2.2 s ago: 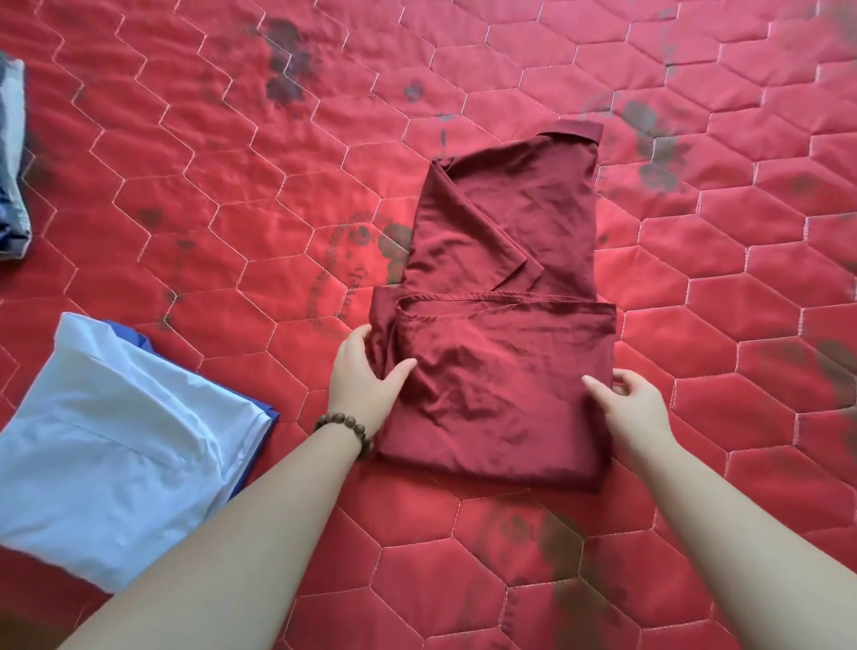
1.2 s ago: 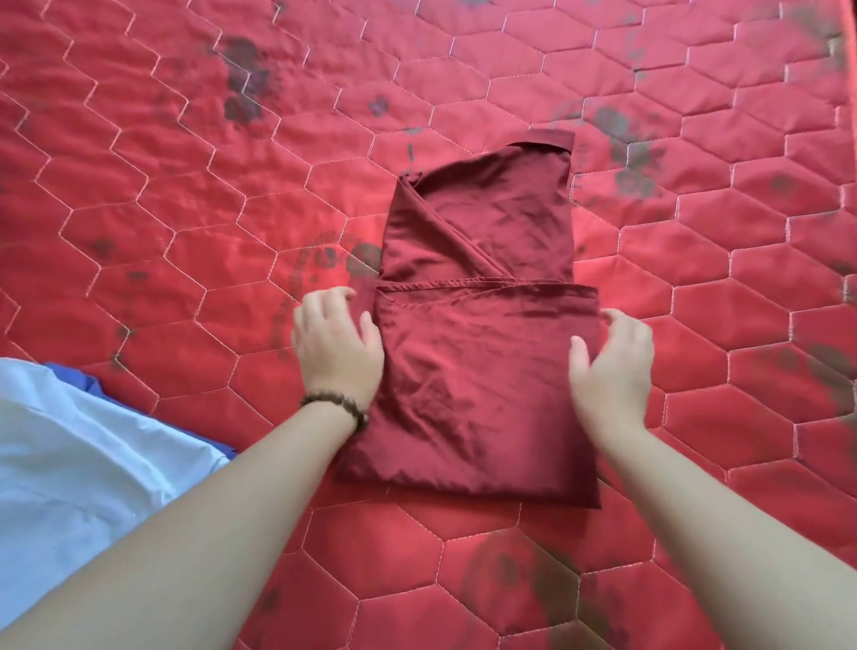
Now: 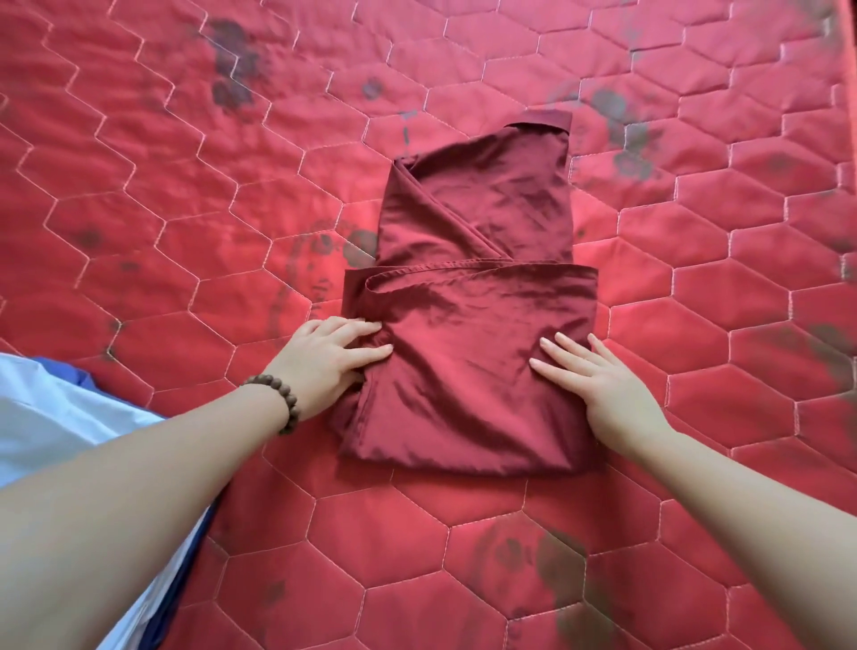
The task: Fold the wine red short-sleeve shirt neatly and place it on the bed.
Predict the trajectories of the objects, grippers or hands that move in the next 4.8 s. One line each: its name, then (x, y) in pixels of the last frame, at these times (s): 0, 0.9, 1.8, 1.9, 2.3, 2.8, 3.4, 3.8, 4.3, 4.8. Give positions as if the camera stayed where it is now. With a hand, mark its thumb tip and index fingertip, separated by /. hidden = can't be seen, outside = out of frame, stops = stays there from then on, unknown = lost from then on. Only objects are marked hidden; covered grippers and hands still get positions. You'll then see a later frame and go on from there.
wine red short-sleeve shirt: (473, 308) (493, 317) (502, 313) (498, 297) (497, 270) (502, 286) (488, 282) (482, 304) (480, 310) (468, 296)
left hand: (355, 379)/(385, 350) (361, 363)/(386, 370) (413, 301)/(416, 315) (412, 277)/(423, 281) (409, 253)/(412, 253) (411, 244)/(397, 251) (581, 371)/(523, 306) (512, 427)/(497, 347) (519, 472)/(502, 400) (475, 405)/(500, 364)
right hand: (596, 380)/(535, 356) (568, 396)/(551, 388) (584, 309)/(584, 312) (579, 285)/(582, 285) (593, 249)/(589, 239) (602, 287)/(605, 305) (537, 290)/(523, 259) (516, 339)/(527, 301) (597, 416)/(536, 361) (566, 337)/(531, 321)

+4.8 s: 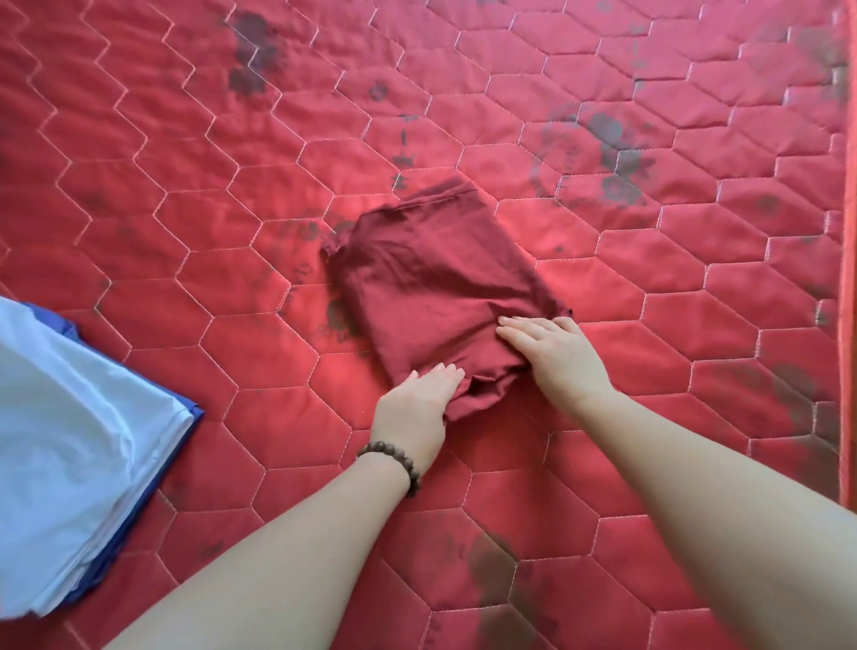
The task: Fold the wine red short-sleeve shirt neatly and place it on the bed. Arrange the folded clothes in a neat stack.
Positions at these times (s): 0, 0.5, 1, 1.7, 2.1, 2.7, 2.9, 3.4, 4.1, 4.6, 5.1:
wine red short-sleeve shirt: (439, 295) (425, 401) (377, 490) (371, 460) (376, 470) (326, 505) (337, 507) stops
folded white shirt with blue garment: (74, 456) (74, 456) (74, 456) (74, 456) (74, 456) (74, 456) (74, 456) (74, 456) (74, 456) (74, 456) (107, 459)
left hand: (430, 399)/(461, 363) (311, 413)/(334, 408) (264, 392)/(260, 356) (274, 395)/(258, 385) (285, 410)/(263, 423) (261, 497)/(261, 446) (324, 464)/(329, 406) (304, 494)/(310, 433) (169, 503)/(180, 427) outside outside
right hand: (525, 344)/(498, 326) (507, 352)/(513, 361) (402, 319)/(432, 301) (397, 330)/(422, 315) (480, 465)/(532, 477) (364, 496)/(381, 458) (320, 508)/(334, 454) (359, 539)/(388, 485) (241, 553)/(269, 482) (53, 495)/(121, 434) (68, 504)/(122, 440)

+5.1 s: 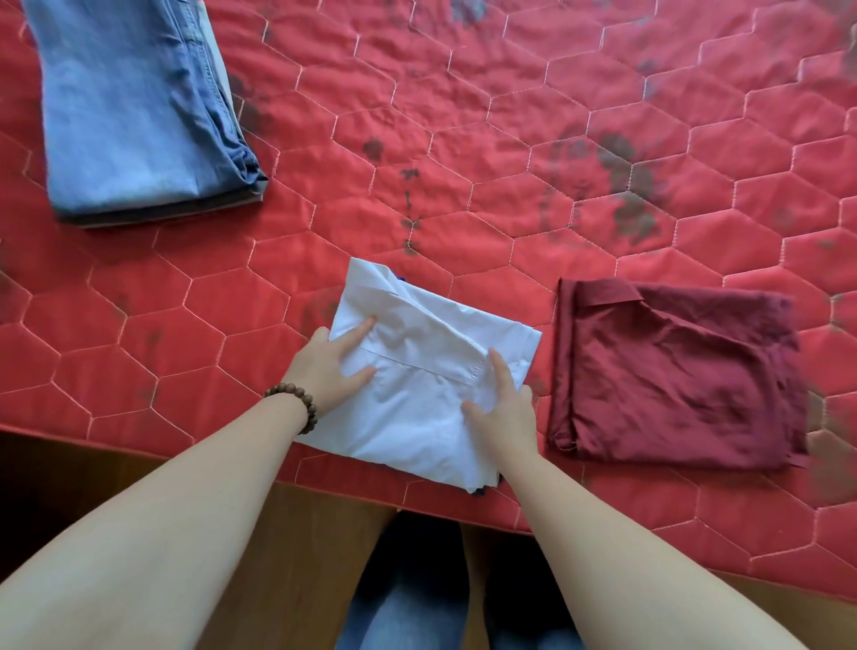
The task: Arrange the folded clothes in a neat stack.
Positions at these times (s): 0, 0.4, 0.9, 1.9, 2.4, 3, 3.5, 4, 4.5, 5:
wine red short-sleeve shirt: (676, 375) (676, 375) (676, 375) (676, 375) (676, 375) (788, 351) (551, 261) (457, 267) (474, 276) (474, 276)
folded white shirt with blue garment: (418, 378) (515, 383) (709, 369) (672, 377) (672, 377) (667, 385) (448, 327) (344, 310) (341, 303) (341, 303)
folded blue jeans: (145, 107) (145, 107) (145, 107) (145, 107) (145, 107) (145, 107) (145, 107) (145, 107) (145, 107) (172, 117)
left hand: (375, 364)/(371, 313) (464, 373)/(454, 320) (659, 386)/(633, 335) (639, 361)/(628, 319) (645, 364)/(634, 315) (609, 385)/(613, 331) (392, 335)/(381, 281) (289, 320)/(264, 271) (156, 225)/(95, 181) (117, 178)/(49, 146)
right hand: (468, 398)/(490, 347) (593, 393)/(580, 335) (775, 385)/(783, 325) (696, 378)/(698, 338) (710, 372)/(728, 328) (724, 387)/(746, 336) (516, 323)/(500, 274) (406, 313)/(416, 277) (232, 228)/(240, 174) (188, 155)/(243, 125)

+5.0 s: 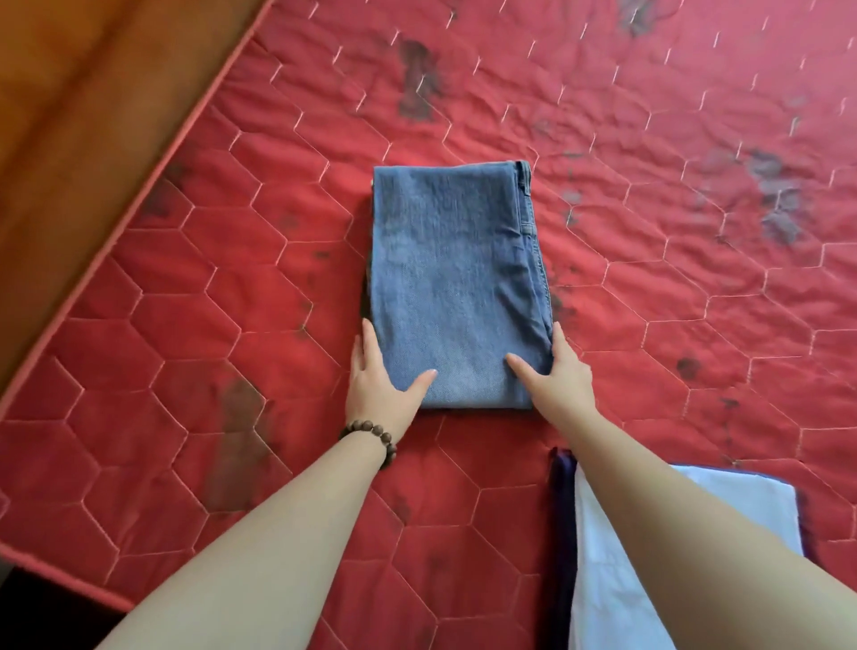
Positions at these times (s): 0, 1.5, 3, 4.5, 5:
wine red short-sleeve shirt: (806, 523) (806, 523) (619, 319) (424, 321) (502, 358)
folded white shirt with blue garment: (683, 563) (683, 563) (558, 501) (426, 463) (422, 482)
folded blue jeans: (458, 285) (427, 465) (427, 465) (439, 321) (521, 374)
left hand: (432, 370)/(362, 320) (542, 584)/(520, 504) (505, 559)/(448, 502) (420, 537)/(371, 533) (344, 512)/(271, 500)
right hand: (509, 354)/(557, 322) (610, 570)/(652, 514) (637, 411)/(582, 371) (444, 367)/(448, 307) (489, 407)/(539, 346)

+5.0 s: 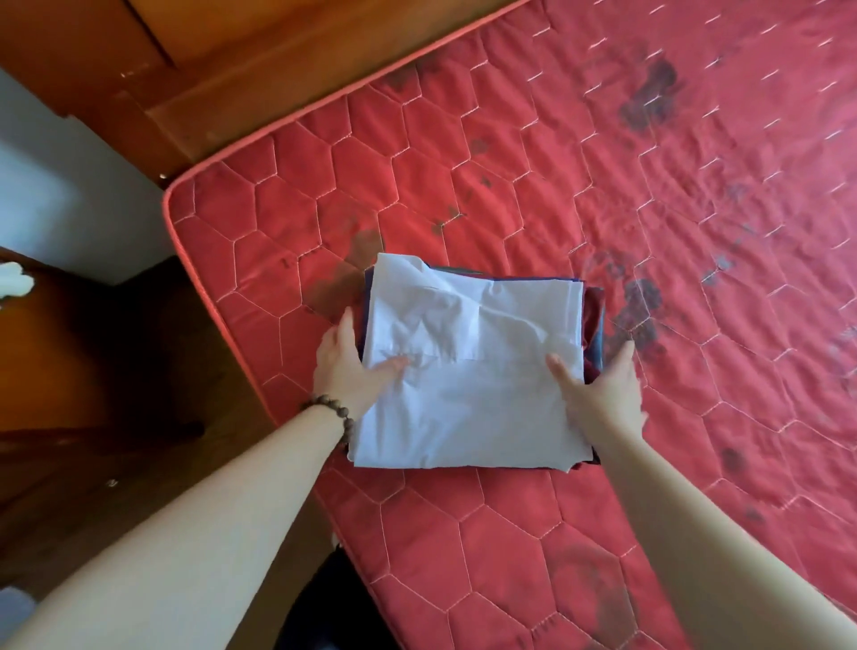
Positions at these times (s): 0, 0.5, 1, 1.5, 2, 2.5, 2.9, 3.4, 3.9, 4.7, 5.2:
wine red short-sleeve shirt: (592, 322) (590, 339) (590, 339) (590, 339) (590, 339) (594, 307) (598, 314) (584, 366) (367, 201) (302, 99) (304, 81)
folded white shirt with blue garment: (471, 369) (473, 361) (473, 361) (473, 361) (473, 361) (477, 356) (478, 362) (460, 407) (262, 284) (241, 190) (244, 173)
folded blue jeans: (599, 342) (595, 344) (595, 344) (595, 344) (595, 344) (374, 455) (374, 460) (353, 514) (173, 417) (126, 181) (222, 301)
left hand: (403, 352)/(357, 315) (451, 351)/(442, 299) (453, 375)/(429, 305) (419, 417)/(441, 366) (442, 380)/(433, 335) (428, 372)/(407, 308) (421, 354)/(405, 306) (404, 402)/(384, 347) (219, 302)/(179, 247) (209, 227)/(154, 188) (206, 207)/(157, 179)
right hand: (553, 356)/(619, 344) (486, 350)/(508, 305) (471, 374)/(509, 311) (498, 422)/(485, 369) (507, 390)/(523, 345) (551, 359)/(592, 317) (555, 360)/(602, 321) (545, 403)/(587, 357) (370, 263)/(395, 201) (320, 158)/(340, 123) (310, 134)/(327, 109)

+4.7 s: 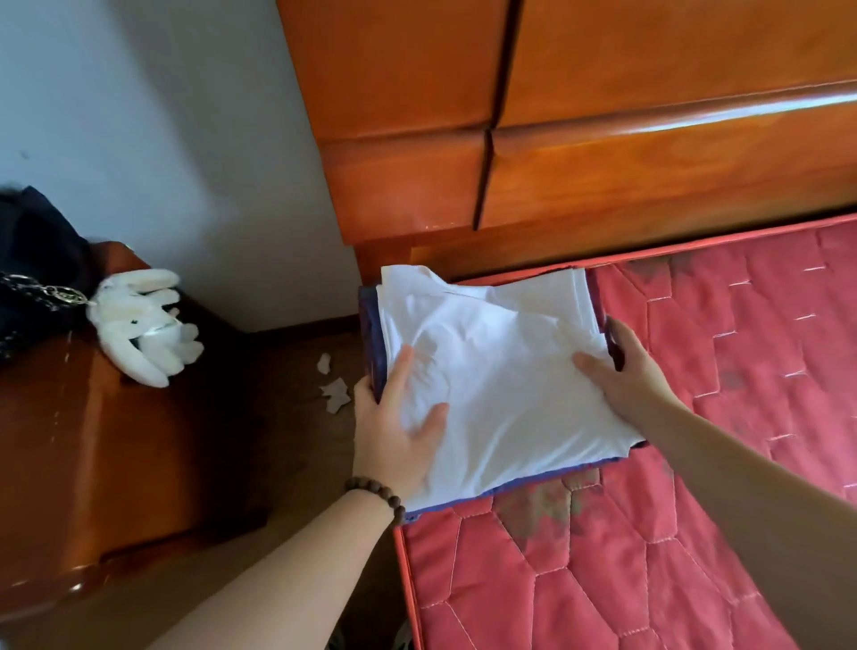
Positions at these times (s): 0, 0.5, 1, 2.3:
wine red short-sleeve shirt: (596, 302) (594, 275) (583, 257) (583, 257)
folded white shirt with blue garment: (495, 379) (501, 356) (501, 347) (501, 347)
folded blue jeans: (367, 315) (418, 490) (420, 488) hidden
left hand: (441, 404)/(402, 345) (442, 375)/(402, 327) (476, 349)/(444, 290) (478, 454)/(448, 359)
right hand: (574, 353)/(601, 317) (571, 323)/(587, 294) (506, 327)/(507, 277) (538, 425)/(530, 334)

